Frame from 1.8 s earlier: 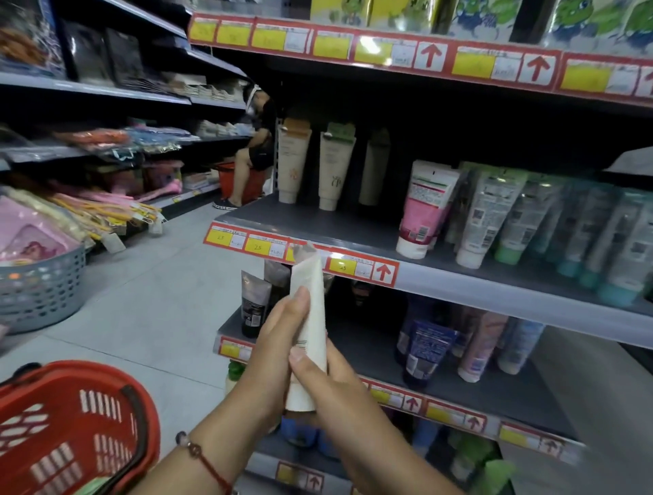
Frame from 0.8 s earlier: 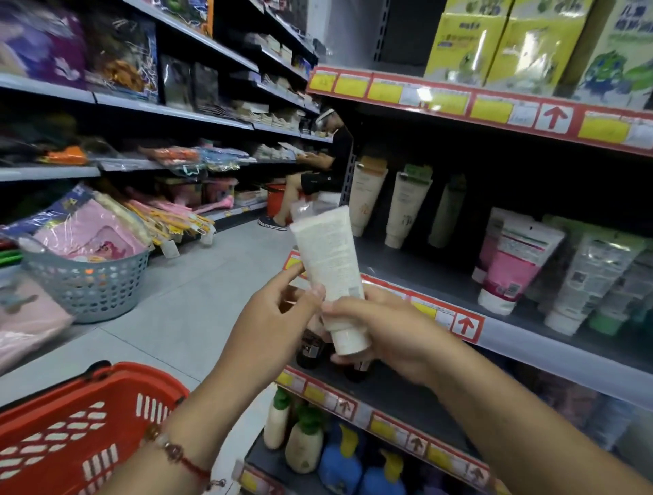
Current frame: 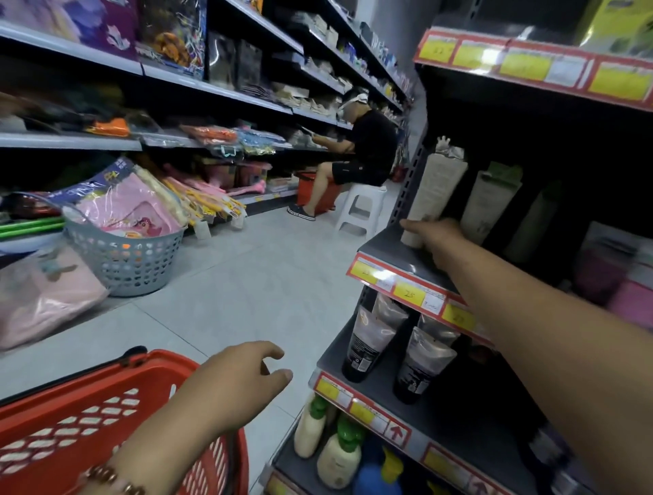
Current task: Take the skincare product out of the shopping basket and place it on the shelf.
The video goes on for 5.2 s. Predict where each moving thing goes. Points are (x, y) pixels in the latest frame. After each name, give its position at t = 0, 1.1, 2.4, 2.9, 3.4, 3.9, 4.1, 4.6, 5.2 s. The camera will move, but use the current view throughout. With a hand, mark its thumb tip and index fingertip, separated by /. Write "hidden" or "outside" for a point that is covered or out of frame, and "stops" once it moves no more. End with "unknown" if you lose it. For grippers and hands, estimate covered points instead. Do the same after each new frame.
cream tube with orange top: (433, 194) hidden (449, 195) stops
cream tube with orange top: hidden outside hidden (457, 401) (522, 340) (421, 197) (421, 195) (428, 231) (428, 231)
light blue tube with white cap: hidden outside hidden (439, 394) (379, 333) (339, 300) (341, 309) (455, 445) outside
left hand: (292, 367)/(285, 348) outside unknown
right hand: (396, 220)/(417, 222) outside (361, 393)/(327, 388) (483, 400)/(420, 404) (582, 420)/(484, 365) (393, 217)/(428, 214) (385, 214)/(431, 215) (439, 452)/(428, 443) outside

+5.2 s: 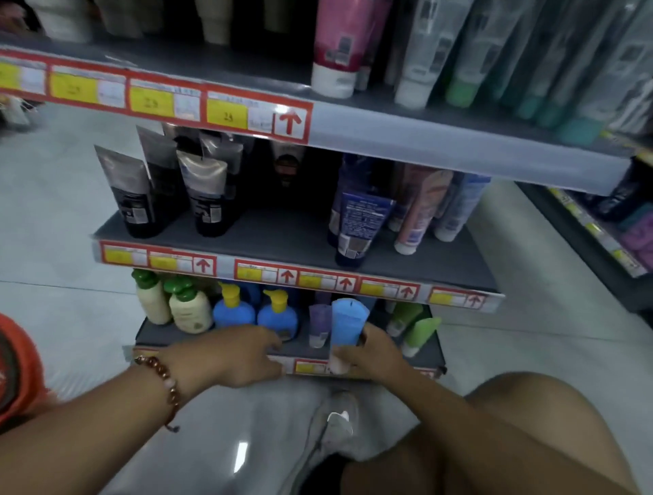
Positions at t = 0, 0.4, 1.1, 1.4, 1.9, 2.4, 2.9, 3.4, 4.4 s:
light blue tube with white cap: (346, 332) (368, 329) (359, 325) stops
pale green tube with black cap: hidden hidden hidden hidden outside outside outside outside (126, 249)
white tube with lime green top: hidden hidden hidden hidden outside outside outside outside (87, 300)
left hand: (290, 368)/(278, 363) (285, 371)/(279, 354) (262, 357)/(255, 348) (196, 365)/(188, 353) outside outside outside outside (121, 243)/(136, 246)
right hand: (333, 353)/(343, 338) (356, 342)/(372, 336) (335, 353)/(347, 349) (242, 365)/(261, 347) outside outside outside outside (161, 246)/(112, 284)

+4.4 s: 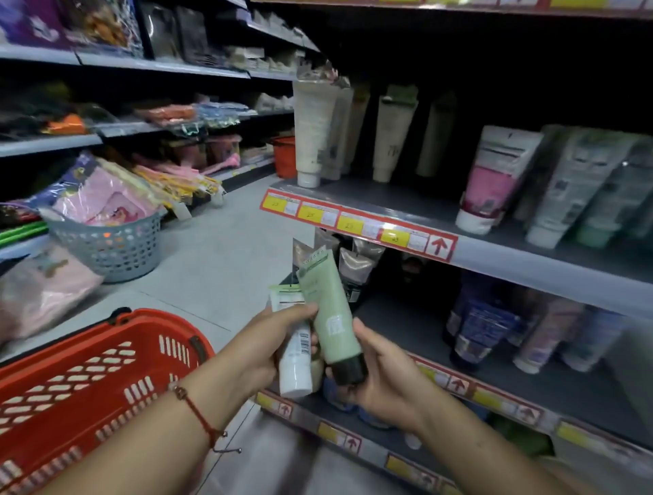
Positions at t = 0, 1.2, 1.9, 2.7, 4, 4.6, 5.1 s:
pale green tube with black cap: (332, 316) (437, 148) (434, 142) stops
white tube with lime green top: (293, 342) (281, 280) (298, 305) (611, 187) hidden hidden hidden
cream tube with green top: (137, 444) (137, 444) (137, 444) (137, 444) (137, 444) (166, 441) (122, 432)
silver and black Softto tube: outside outside outside outside outside outside (72, 486)
left hand: (322, 311)/(323, 313) (305, 262)/(305, 251) (311, 276)/(311, 269) (403, 334)/(405, 329) outside unknown
right hand: (347, 319)/(314, 336) (400, 175)/(432, 176) (285, 334)/(284, 327) (553, 215)/(575, 206) (65, 469)/(88, 441) (154, 447)/(164, 450) (114, 437)/(112, 445)

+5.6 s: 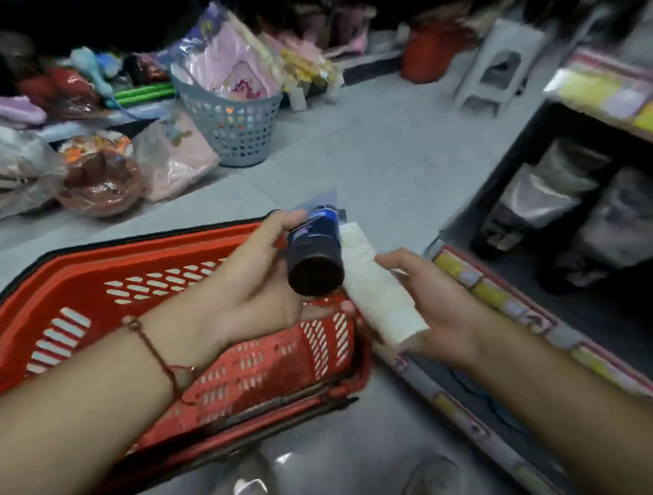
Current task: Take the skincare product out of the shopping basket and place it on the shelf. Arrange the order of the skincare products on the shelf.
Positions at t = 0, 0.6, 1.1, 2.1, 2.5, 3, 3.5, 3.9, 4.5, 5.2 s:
cream tube with green top: (380, 288) outside hidden outside stops
silver and black Softto tube: (315, 245) outside outside outside outside (582, 262) (580, 260) (589, 262) stops
left hand: (317, 223)/(346, 240) outside outside outside outside (543, 315)/(510, 302) (485, 309)/(456, 293) (571, 245)/(531, 210) outside outside
right hand: (369, 263)/(342, 273) outside unknown

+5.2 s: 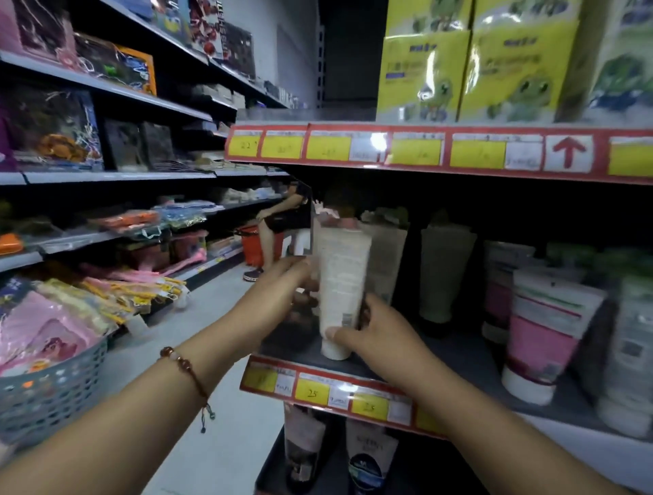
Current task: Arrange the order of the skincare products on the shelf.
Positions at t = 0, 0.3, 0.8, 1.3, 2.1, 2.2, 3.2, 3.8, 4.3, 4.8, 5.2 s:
cream tube with orange top: (318, 250) (329, 260) (319, 265) (329, 261) hidden hidden (346, 262) stops
cream tube with orange top: (342, 289) (370, 288) (368, 290) (365, 289) (326, 274) (320, 275) stops
cream tube with green top: (386, 257) (386, 257) (386, 257) (386, 257) (386, 257) (386, 257) (382, 264) (381, 277) (387, 265) stops
left hand: (317, 263)/(316, 263) (347, 292)/(311, 241) (324, 283)/(320, 265) (325, 280)/(326, 274) (335, 305)/(323, 268) (322, 299)/(320, 276) (418, 317)/(377, 260) (391, 303)/(384, 290) (414, 312)/(365, 286) (413, 306)/(374, 288) (459, 339)/(418, 305)
right hand: (325, 329)/(336, 299) (342, 334)/(358, 304) (338, 330)/(365, 298) (343, 352)/(356, 308) (295, 335)/(325, 304) (298, 328)/(326, 306) (422, 402)/(432, 378) (432, 415)/(438, 372) (435, 415)/(441, 371) (433, 419)/(444, 370) (524, 467)/(515, 406)

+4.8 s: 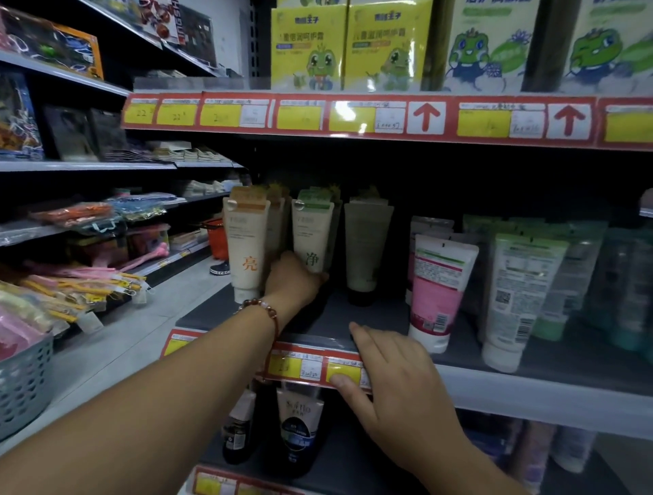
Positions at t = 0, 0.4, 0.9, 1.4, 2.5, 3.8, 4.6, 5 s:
pale green tube with black cap: (365, 250) (365, 250) (362, 242) (363, 247) (363, 232) stops
pink and white tube: (439, 293) (439, 293) (439, 293) (439, 293) (439, 293) (351, 313) (277, 269) (276, 270)
pink and white tube: (416, 263) (416, 263) (416, 263) (416, 263) (416, 263) (407, 278) (327, 243) (330, 242)
pink and white tube: hidden (432, 224) (432, 224) (432, 224) (432, 224) hidden (425, 260) (430, 259)
left hand: (339, 277)/(307, 263) (373, 302)/(343, 275) (383, 277)/(342, 257) (384, 283)/(361, 259) (419, 288)/(374, 244) (372, 293)/(401, 292) (276, 230)/(308, 233) (279, 231)/(312, 232)
right hand: (335, 371)/(355, 330) (408, 404)/(411, 354) (450, 414)/(444, 366) (440, 407)/(442, 362) (441, 411)/(441, 359) (397, 232)/(399, 241) (399, 284)/(429, 281) (389, 288)/(439, 285)

